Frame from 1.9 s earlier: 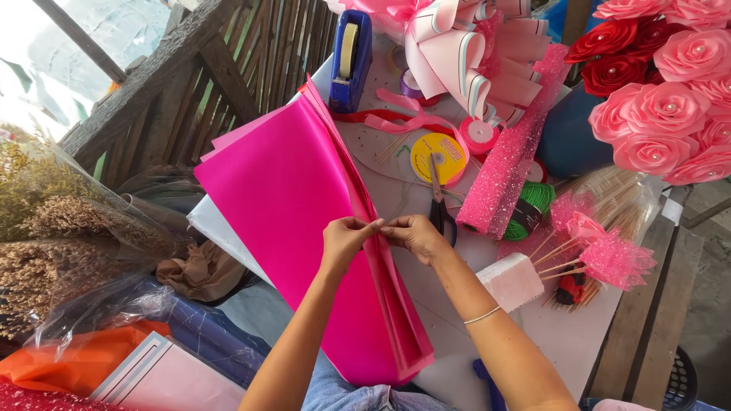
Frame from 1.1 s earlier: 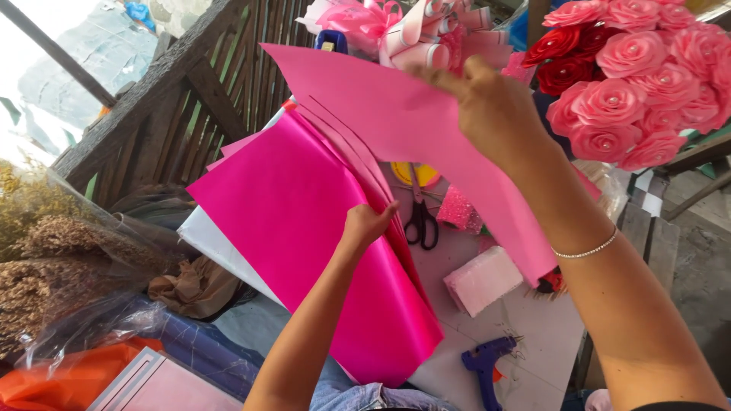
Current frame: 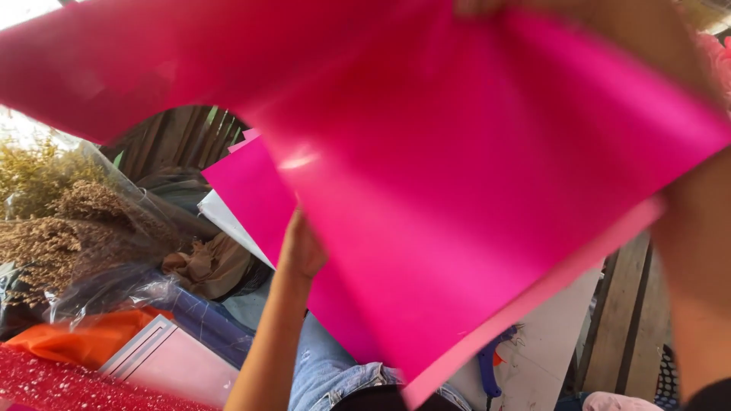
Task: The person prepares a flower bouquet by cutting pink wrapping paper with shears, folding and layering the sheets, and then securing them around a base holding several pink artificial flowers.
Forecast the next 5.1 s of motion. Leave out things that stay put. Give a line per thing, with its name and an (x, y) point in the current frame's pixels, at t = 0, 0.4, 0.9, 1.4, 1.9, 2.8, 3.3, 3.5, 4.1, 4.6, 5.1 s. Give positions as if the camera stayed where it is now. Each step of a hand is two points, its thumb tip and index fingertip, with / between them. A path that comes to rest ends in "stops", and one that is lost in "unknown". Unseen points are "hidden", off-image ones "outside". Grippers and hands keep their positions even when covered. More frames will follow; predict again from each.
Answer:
magenta wrapping paper sheet: (423, 160) (346, 236) (340, 233) (323, 223) (323, 207) (343, 257) (357, 225) (359, 230) (326, 198) (332, 214) (331, 207)
left hand: (300, 197)/(322, 191) (263, 243)/(282, 244) (303, 259)/(302, 242) (284, 258)/(287, 237) (297, 279)/(304, 273) (291, 255)/(287, 253) (281, 235)/(283, 207) (275, 234)/(283, 207) (268, 209)/(262, 212) (331, 233)/(331, 213) (339, 230)/(342, 199)
right hand: (456, 32)/(473, 31) (402, 234)/(409, 236) (399, 235)/(402, 238) (406, 251)/(378, 243) (400, 232)/(403, 234) (401, 261)/(409, 237) (417, 241)/(420, 194) (435, 214)/(419, 205) (400, 209)/(410, 191) (398, 219)/(417, 189) (404, 206)/(410, 175)

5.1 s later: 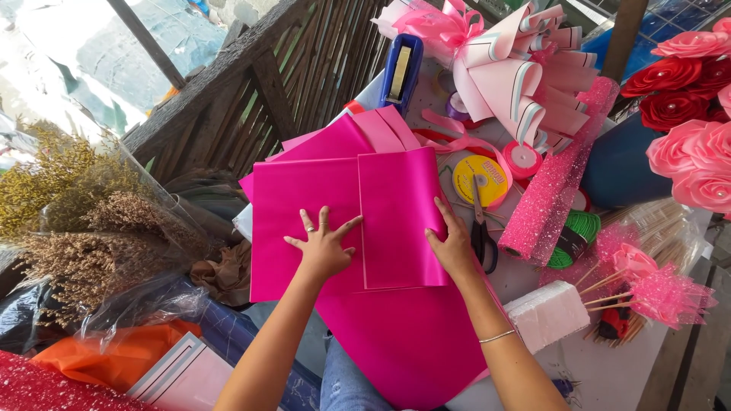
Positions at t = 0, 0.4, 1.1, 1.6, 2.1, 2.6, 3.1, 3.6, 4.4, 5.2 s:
magenta wrapping paper sheet: (348, 226) (351, 224) (331, 222) (310, 219) (309, 216) (308, 218) (308, 222) (303, 226) stops
black-handled scissors: (480, 223) (480, 223) (480, 223) (480, 223) (480, 223) (480, 223) (480, 218) (497, 262) (408, 319) (403, 263)
left hand: (354, 252)/(360, 218) (343, 250)/(370, 220) (329, 256)/(345, 213) (418, 299)/(384, 233) (407, 288)/(384, 230) (404, 286)/(383, 232) (388, 274)/(381, 233) (382, 265)/(377, 232) (374, 275)/(376, 233) (388, 274)/(368, 231)
right hand: (425, 231)/(435, 198) (428, 228)/(436, 193) (407, 234)/(417, 193) (384, 231)/(388, 192) (387, 233)/(403, 193) (387, 236)/(404, 196) (465, 241)/(485, 235) (480, 255)/(481, 258) (425, 315)/(375, 335) (407, 271)/(390, 289)

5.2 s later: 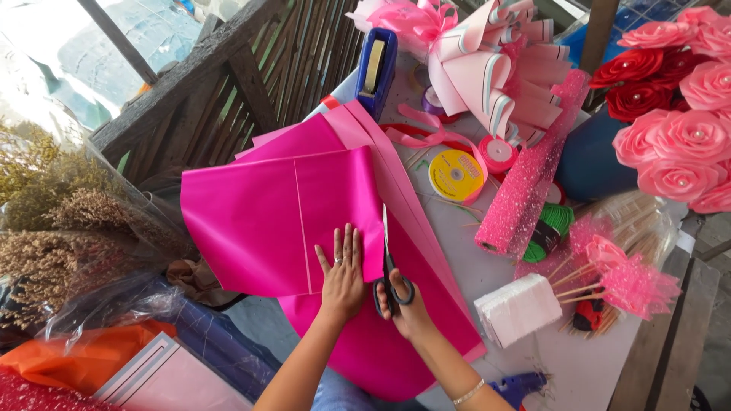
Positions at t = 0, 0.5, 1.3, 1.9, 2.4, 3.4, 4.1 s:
magenta wrapping paper sheet: (288, 223) (290, 200) (570, 250) (681, 367) (481, 245) (539, 277) (539, 277)
magenta wrapping paper sheet: (371, 342) (371, 342) (371, 342) (342, 258) (323, 241) (376, 241) (370, 252)
light pink and magenta wrapping sheet: (405, 205) (405, 205) (405, 205) (388, 175) (349, 126) (446, 162) (446, 162)
black-handled scissors: (388, 263) (424, 159) (466, 183) (502, 203) stops
left hand: (376, 274)/(356, 232) (353, 270)/(357, 226) (399, 294)/(441, 263) (419, 296)/(423, 288) (399, 247)/(409, 243) (425, 278)/(448, 236) (356, 301)/(352, 275)
right hand: (395, 270)/(379, 288) (407, 170)/(420, 186) (599, 327)/(589, 291) outside (451, 343)/(465, 326) (460, 253)/(473, 240) (430, 272)/(454, 242)

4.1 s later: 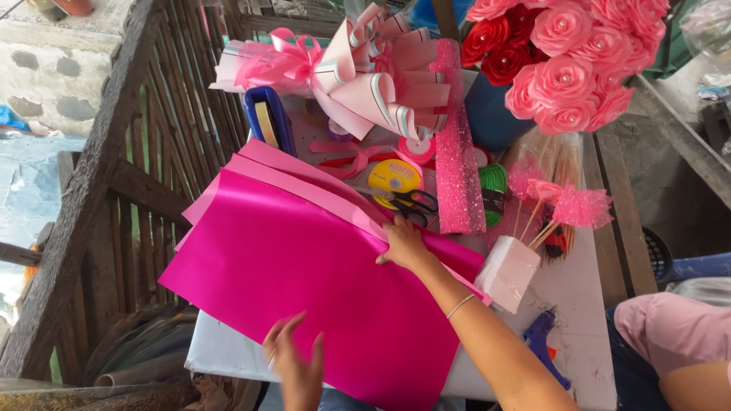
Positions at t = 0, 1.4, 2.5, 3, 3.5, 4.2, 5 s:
magenta wrapping paper sheet: (314, 280) (278, 302) (246, 331) (236, 359) (276, 387) (262, 379) (267, 299)
left hand: (321, 335)/(304, 315) (289, 374)/(298, 338) (275, 357)/(285, 367) (335, 356)/(335, 358) (253, 324)/(242, 305) (257, 330)/(274, 316) (314, 301)/(264, 254)
right hand: (377, 265)/(384, 227) (371, 244)/(364, 193) (368, 229)/(383, 237) (358, 305)/(389, 266) (389, 288)/(396, 241) (392, 273)/(393, 242) (344, 259)/(350, 235)

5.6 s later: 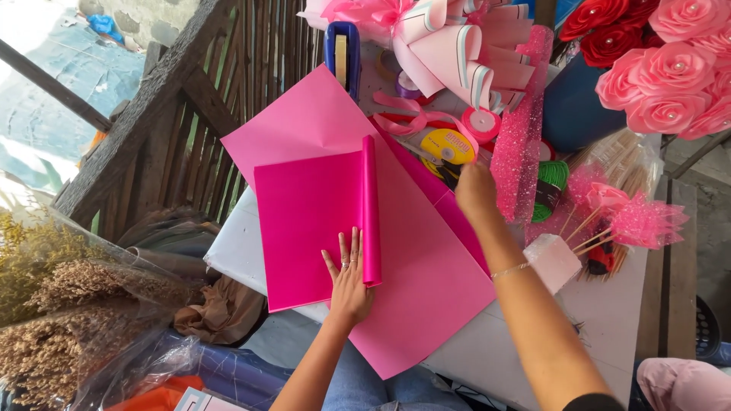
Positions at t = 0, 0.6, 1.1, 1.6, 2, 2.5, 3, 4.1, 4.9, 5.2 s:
magenta wrapping paper sheet: (316, 225) (315, 231) (316, 232) (319, 231) (318, 220) (317, 222) (449, 277) (398, 369) stops
light pink and magenta wrapping sheet: (400, 234) (400, 234) (400, 234) (400, 234) (400, 234) (400, 234) (400, 234) (274, 154) (382, 279) (386, 241)
black-handled scissors: (444, 170) (421, 325) (400, 346) (411, 314) (397, 231) (428, 141) (456, 163) stops
left hand: (373, 277)/(363, 235) (370, 270)/(360, 234) (372, 271)/(359, 233) (363, 270)/(361, 234) (358, 272)/(362, 227) (360, 285)/(360, 232) (367, 183)/(398, 163) (135, 190)/(165, 135) (314, 320)/(333, 288) (284, 295)/(323, 296)
right hand: (463, 188)/(464, 172) (422, 349)/(416, 366) (421, 338)/(377, 367) (431, 319)/(411, 350) (402, 234)/(394, 263) (436, 177)/(451, 154) (530, 293)/(498, 261) (425, 290)/(452, 248) (475, 341)/(482, 307) (446, 290)/(447, 296)

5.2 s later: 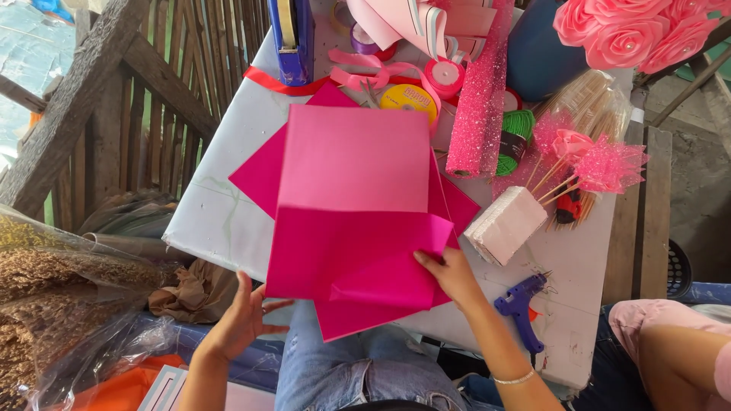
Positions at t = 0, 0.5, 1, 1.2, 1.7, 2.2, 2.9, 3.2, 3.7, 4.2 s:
light pink and magenta wrapping sheet: (358, 211) (364, 228) (367, 233) (372, 237) (379, 258) (319, 218) stops
left hand: (248, 270)/(292, 269) (290, 282)/(302, 290) (305, 254)/(307, 228) (297, 263)/(301, 225) (392, 363)/(327, 237) (295, 206)/(273, 193) (291, 217)/(257, 184) (288, 214)/(259, 187) (275, 209)/(255, 189) (278, 209)/(265, 187)
right hand: (415, 254)/(417, 260) (425, 233)/(426, 243) (415, 243)/(437, 227) (429, 242)/(439, 234) (449, 314)/(442, 314) (368, 190)/(362, 175) (358, 227)/(358, 197) (351, 224)/(347, 193) stops

